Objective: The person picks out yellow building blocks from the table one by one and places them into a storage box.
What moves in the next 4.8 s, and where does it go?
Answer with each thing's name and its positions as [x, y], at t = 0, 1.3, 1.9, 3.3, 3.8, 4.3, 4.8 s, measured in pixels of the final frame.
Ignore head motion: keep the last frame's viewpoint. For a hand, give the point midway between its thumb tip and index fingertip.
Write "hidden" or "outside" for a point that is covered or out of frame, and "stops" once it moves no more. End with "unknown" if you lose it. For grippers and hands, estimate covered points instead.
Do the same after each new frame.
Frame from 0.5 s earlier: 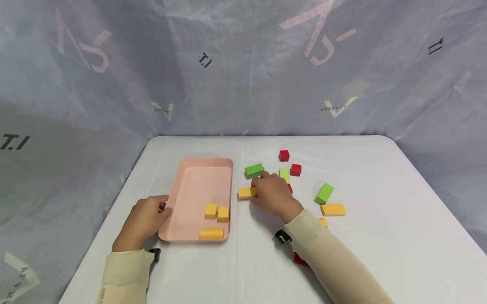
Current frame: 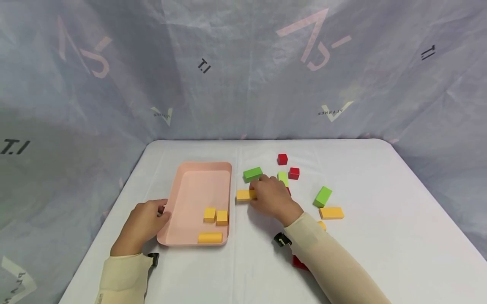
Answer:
long flat yellow block: [248, 195] [244, 191] [241, 193] [230, 197] [227, 198] [222, 202] [218, 205]
right hand: [252, 197] [248, 192] [244, 194] [233, 199] [231, 201] [226, 205] [223, 208]

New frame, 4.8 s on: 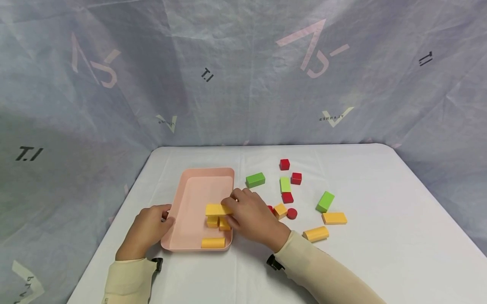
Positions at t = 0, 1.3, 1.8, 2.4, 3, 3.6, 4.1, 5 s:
long flat yellow block: [221, 209] [216, 216] [214, 218] [212, 231] stops
right hand: [226, 212] [221, 219] [219, 222] [218, 221] [220, 220] [224, 216] [227, 217] [241, 220]

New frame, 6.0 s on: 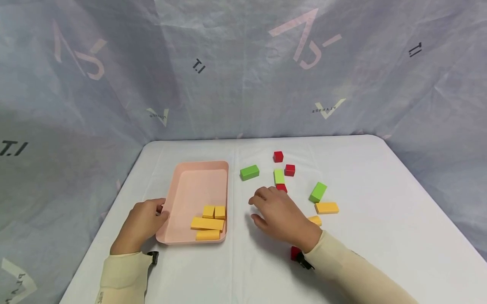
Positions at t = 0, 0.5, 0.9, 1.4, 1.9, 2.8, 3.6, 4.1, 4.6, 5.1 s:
yellow cylinder block: [314, 222] [314, 222] [314, 222] hidden hidden [305, 224] [305, 225] [303, 226] [296, 224] [286, 223]
right hand: [252, 212] [262, 214] [265, 215] [275, 219] [284, 221] [295, 229] [299, 231] [297, 230] [291, 230] [282, 228]

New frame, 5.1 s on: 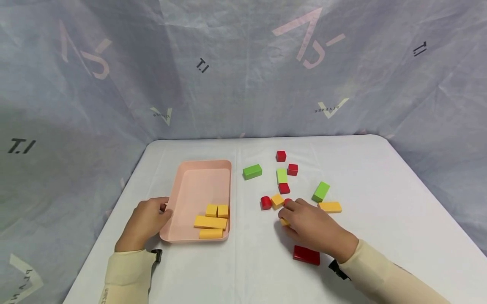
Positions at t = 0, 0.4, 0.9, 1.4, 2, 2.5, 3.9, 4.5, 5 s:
yellow cylinder block: [289, 221] [283, 222] [278, 222] [273, 222] [267, 220] [262, 219] [246, 212] [237, 214] [232, 217]
right hand: [285, 228] [279, 228] [274, 228] [269, 227] [265, 224] [260, 222] [245, 215] [236, 215] [232, 216]

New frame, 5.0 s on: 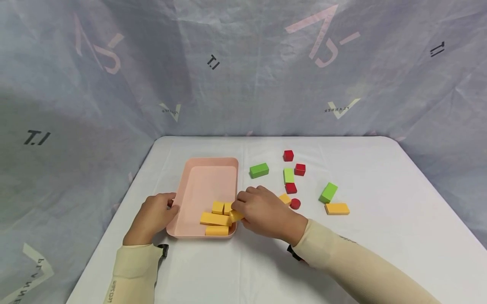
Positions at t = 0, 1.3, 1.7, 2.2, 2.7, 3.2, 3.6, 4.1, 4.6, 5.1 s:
yellow cylinder block: [239, 215] [226, 219] stops
right hand: [239, 214] [228, 220] [227, 220] [225, 221] [223, 220] [224, 221] [224, 221] [225, 218] [227, 218] [231, 218]

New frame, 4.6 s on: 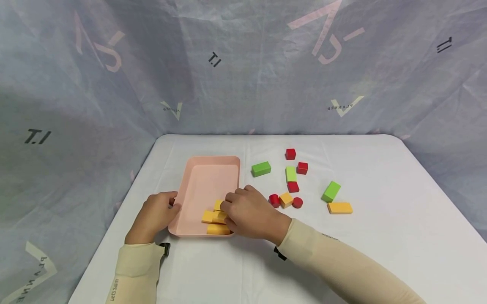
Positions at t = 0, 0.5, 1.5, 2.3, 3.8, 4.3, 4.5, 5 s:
right hand: [228, 218] [232, 217] [241, 214] [250, 214] [264, 210] [270, 207] [274, 205] [279, 204]

